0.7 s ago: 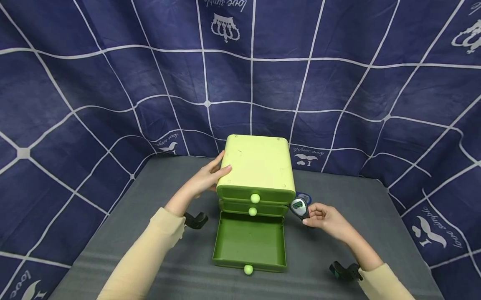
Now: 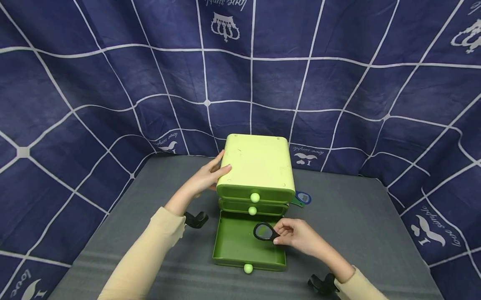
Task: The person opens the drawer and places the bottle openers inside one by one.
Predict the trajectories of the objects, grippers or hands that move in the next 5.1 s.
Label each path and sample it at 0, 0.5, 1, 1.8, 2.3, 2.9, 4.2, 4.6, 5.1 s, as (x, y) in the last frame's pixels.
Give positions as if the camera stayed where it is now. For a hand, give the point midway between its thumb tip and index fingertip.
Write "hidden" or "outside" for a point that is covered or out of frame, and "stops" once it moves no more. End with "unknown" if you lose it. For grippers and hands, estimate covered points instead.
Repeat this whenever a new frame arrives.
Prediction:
black bottle opener: (268, 233) (247, 240) (246, 244) stops
right hand: (271, 241) (249, 247) (249, 252) (274, 227) (307, 206) (307, 199) (303, 203) (307, 205) (315, 206)

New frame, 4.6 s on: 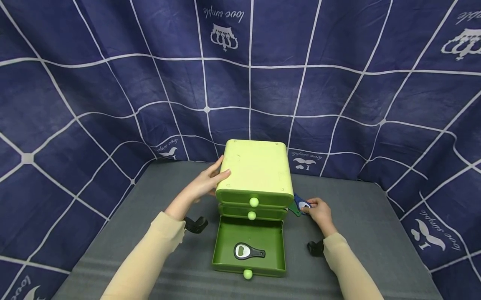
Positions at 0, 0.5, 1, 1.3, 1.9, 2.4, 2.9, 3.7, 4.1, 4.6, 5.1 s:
blue bottle opener: (301, 203) (306, 208) (307, 226) (292, 236) (264, 241) (252, 245) stops
right hand: (306, 209) (314, 210) (312, 226) (297, 236) (267, 239) (253, 245) (249, 245) (275, 225) (294, 215) (305, 207) (296, 206)

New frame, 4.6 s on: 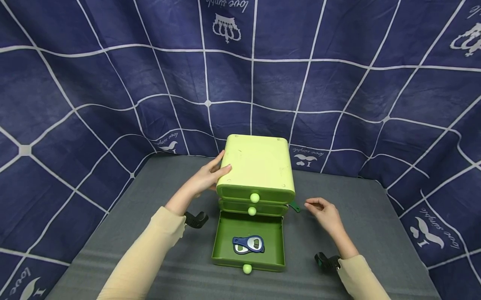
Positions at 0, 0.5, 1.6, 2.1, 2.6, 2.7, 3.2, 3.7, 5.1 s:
green bottle opener: (292, 206) (292, 206) (291, 206) (291, 206) (301, 209) (304, 211) (304, 229) (282, 237) (251, 233)
right hand: (305, 204) (296, 203) (292, 209) (292, 212) (304, 220) (307, 224) (309, 243) (287, 250) (253, 243)

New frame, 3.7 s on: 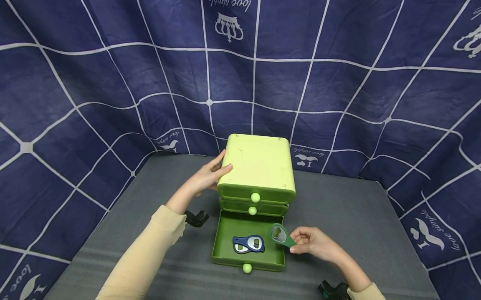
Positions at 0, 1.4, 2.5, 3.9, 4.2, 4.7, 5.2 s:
green bottle opener: (283, 237) (251, 232) (250, 228) stops
right hand: (288, 250) (253, 243) (253, 240) (237, 288) (237, 277) (237, 274) (238, 263)

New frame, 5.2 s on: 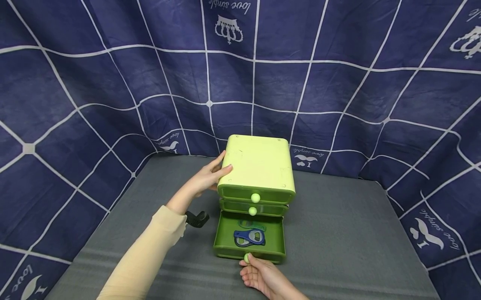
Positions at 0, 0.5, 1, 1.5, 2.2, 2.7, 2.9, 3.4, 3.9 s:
green drawer with round knob: (250, 236) (251, 230) (252, 224) (252, 220) stops
right hand: (239, 263) (241, 248) (242, 235) (244, 226) (244, 224) (247, 233) (251, 232) (284, 216) (308, 194)

